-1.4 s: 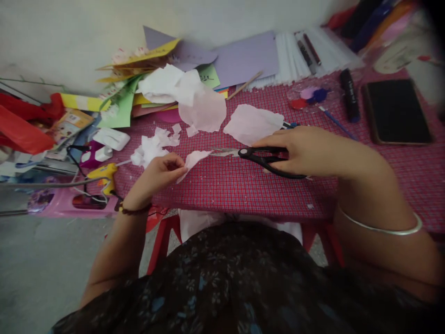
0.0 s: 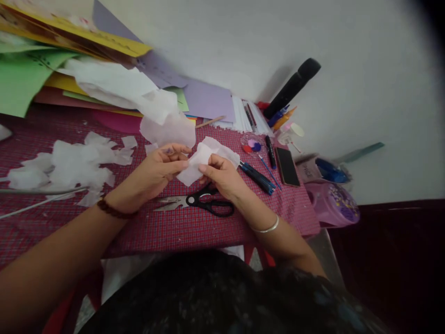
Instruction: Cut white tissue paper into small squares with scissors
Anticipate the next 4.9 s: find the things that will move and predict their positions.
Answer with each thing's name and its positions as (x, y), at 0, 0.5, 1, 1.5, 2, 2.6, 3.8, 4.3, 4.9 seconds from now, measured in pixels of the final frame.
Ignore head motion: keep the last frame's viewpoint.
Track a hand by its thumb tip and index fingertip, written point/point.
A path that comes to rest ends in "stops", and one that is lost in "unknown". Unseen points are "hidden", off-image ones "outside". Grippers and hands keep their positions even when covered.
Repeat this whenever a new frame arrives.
black-handled scissors: (197, 201) (197, 201) (197, 201) (197, 201) (199, 201) (197, 196) (197, 185) (195, 184) (192, 184)
white tissue strip: (195, 165) (183, 163) (205, 175) (206, 192) (129, 130) (122, 135) (145, 140) (145, 142) (146, 144)
left hand: (192, 163)/(190, 153) (175, 150)/(172, 136) (197, 180)/(204, 162) (216, 191)/(208, 189) (113, 123)/(103, 107) (107, 121)/(105, 114) (136, 129)/(133, 117) (137, 127)/(134, 119) (138, 129)/(134, 115)
right hand: (198, 166)/(205, 169) (206, 166)/(209, 169) (220, 153)/(209, 149) (204, 166)/(205, 161) (215, 204)/(201, 187) (207, 204)/(194, 186) (204, 202)/(190, 176) (201, 201)/(191, 179) (200, 201)/(189, 179)

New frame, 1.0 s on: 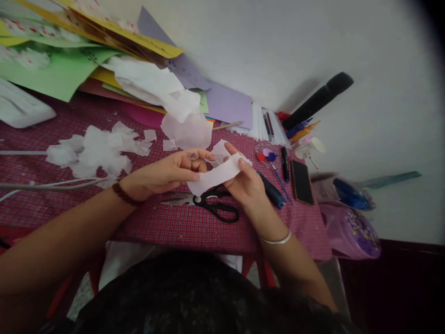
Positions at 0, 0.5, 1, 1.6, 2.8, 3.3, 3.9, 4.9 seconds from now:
black-handled scissors: (203, 202) (203, 202) (204, 202) (204, 196) (206, 184) stops
white tissue strip: (215, 176) (213, 193) (151, 123) (143, 127) (164, 134) (164, 136) (164, 138) (167, 135)
left hand: (206, 180)/(216, 164) (223, 194)/(216, 191) (138, 115)/(133, 99) (133, 112)/(133, 106) (158, 122)/(157, 112) (159, 121)/(158, 113) (160, 123)/(159, 109) (174, 143)/(174, 123)
right hand: (233, 157)/(223, 151) (216, 167)/(217, 163) (219, 207)/(209, 187) (212, 205)/(202, 186) (210, 203)/(200, 175) (208, 201)/(200, 178) (207, 201)/(198, 178) (211, 200)/(200, 181)

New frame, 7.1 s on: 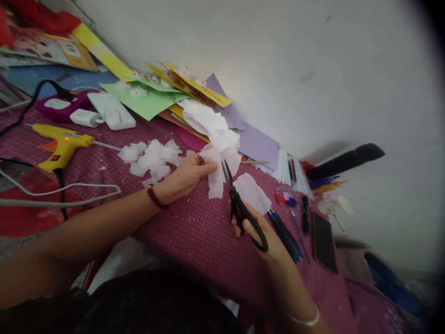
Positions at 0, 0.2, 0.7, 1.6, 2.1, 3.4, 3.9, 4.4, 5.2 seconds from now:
black-handled scissors: (238, 204) (236, 208) (236, 205) (236, 208) (237, 206) (225, 205) (182, 187) (181, 182) (176, 183)
white tissue strip: (216, 173) (209, 168) (217, 177) (215, 179) (214, 181) (201, 165) (153, 153) stops
left hand: (221, 167)/(221, 163) (218, 161)/(216, 158) (222, 171)/(221, 174) unknown
right hand: (243, 221)/(230, 212) (242, 224)/(229, 217) (240, 220)/(228, 211) (239, 225)/(229, 218) (242, 223)/(231, 217) (227, 223)/(217, 210) (177, 202)/(177, 191) (176, 192)/(182, 193) (172, 193)/(179, 197)

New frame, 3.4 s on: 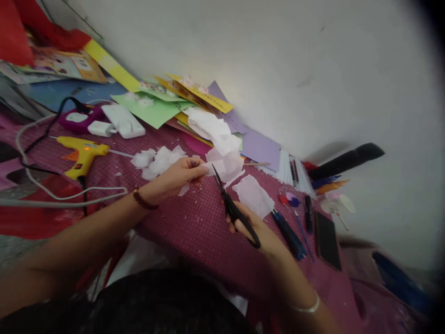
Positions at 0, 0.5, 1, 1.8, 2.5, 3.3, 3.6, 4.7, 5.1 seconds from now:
black-handled scissors: (231, 206) (191, 190) (189, 186) (186, 187) (188, 189) (192, 185) (191, 189) (208, 208) (233, 230)
white tissue strip: (207, 170) (164, 160) (160, 161) (162, 161) (163, 164) (159, 161) (158, 158) (159, 153) hidden
left hand: (210, 169)/(203, 176) (174, 163)/(166, 170) (162, 166)/(153, 170) (166, 167)/(158, 169) (168, 162)/(159, 166) (157, 165)/(153, 163) (157, 158)/(152, 156) (166, 157)/(171, 148) (232, 194)/(233, 189)
right hand: (233, 222)/(223, 210) (188, 204)/(186, 193) (186, 194)/(190, 195) (184, 196)/(188, 199) (186, 200)/(190, 201) (189, 194)/(191, 192) (187, 202)/(188, 195) (224, 227)/(204, 217) (256, 257)/(229, 238)

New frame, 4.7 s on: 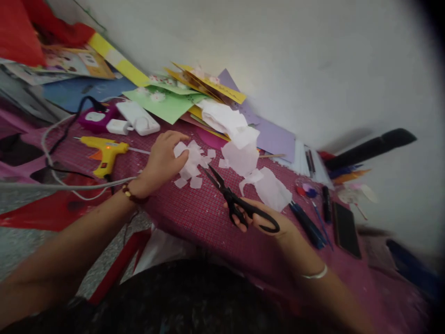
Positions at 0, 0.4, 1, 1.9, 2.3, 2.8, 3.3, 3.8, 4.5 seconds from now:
black-handled scissors: (234, 202) (260, 223) (259, 214) (214, 186) (217, 187) (219, 195) (217, 197) (218, 191) (226, 188)
white tissue strip: (251, 179) (260, 179) (228, 166) (178, 168) (172, 170) (176, 173) (176, 172) (182, 175) (178, 167)
left hand: (187, 153)/(192, 144) (253, 188)/(253, 182) (225, 173)/(226, 166) (184, 173)/(186, 165) (179, 166)/(173, 165) (184, 168)/(178, 166) (179, 170)/(181, 169) (184, 174)/(185, 174) (183, 162)/(178, 160)
right hand: (255, 221)/(230, 210) (289, 249)/(255, 231) (272, 236)/(248, 216) (219, 199)/(214, 197) (220, 198)/(214, 195) (221, 209)/(214, 203) (226, 209)/(213, 206) (228, 201)/(217, 202) (230, 201)/(220, 193)

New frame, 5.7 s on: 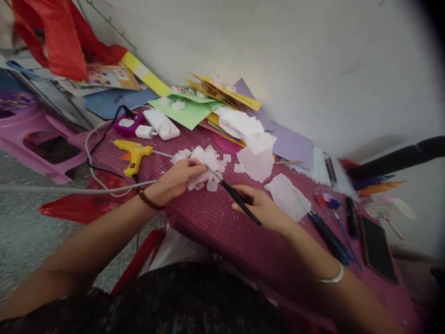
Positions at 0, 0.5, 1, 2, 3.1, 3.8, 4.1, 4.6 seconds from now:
black-handled scissors: (233, 193) (240, 192) (232, 194) (257, 216) (324, 251) (319, 255) stops
white tissue strip: (201, 175) (199, 167) (203, 176) (203, 154) hidden hidden hidden hidden
rectangular white tissue sheet: (288, 196) (288, 196) (288, 196) (288, 196) (251, 217) (255, 226) (250, 217) (248, 212)
left hand: (209, 169)/(202, 172) (200, 166)/(195, 165) (209, 176)/(208, 177) (209, 155)/(214, 142) (232, 226)/(229, 225) (245, 226)/(233, 231) (230, 219)/(227, 220) (231, 201)/(230, 192)
right hand: (230, 207)/(225, 192) (236, 205)/(229, 185) (229, 209)/(224, 191) (258, 233)/(247, 209) (329, 270)/(330, 247) (281, 273)/(281, 234) (262, 230)/(259, 233) (263, 219)/(265, 227)

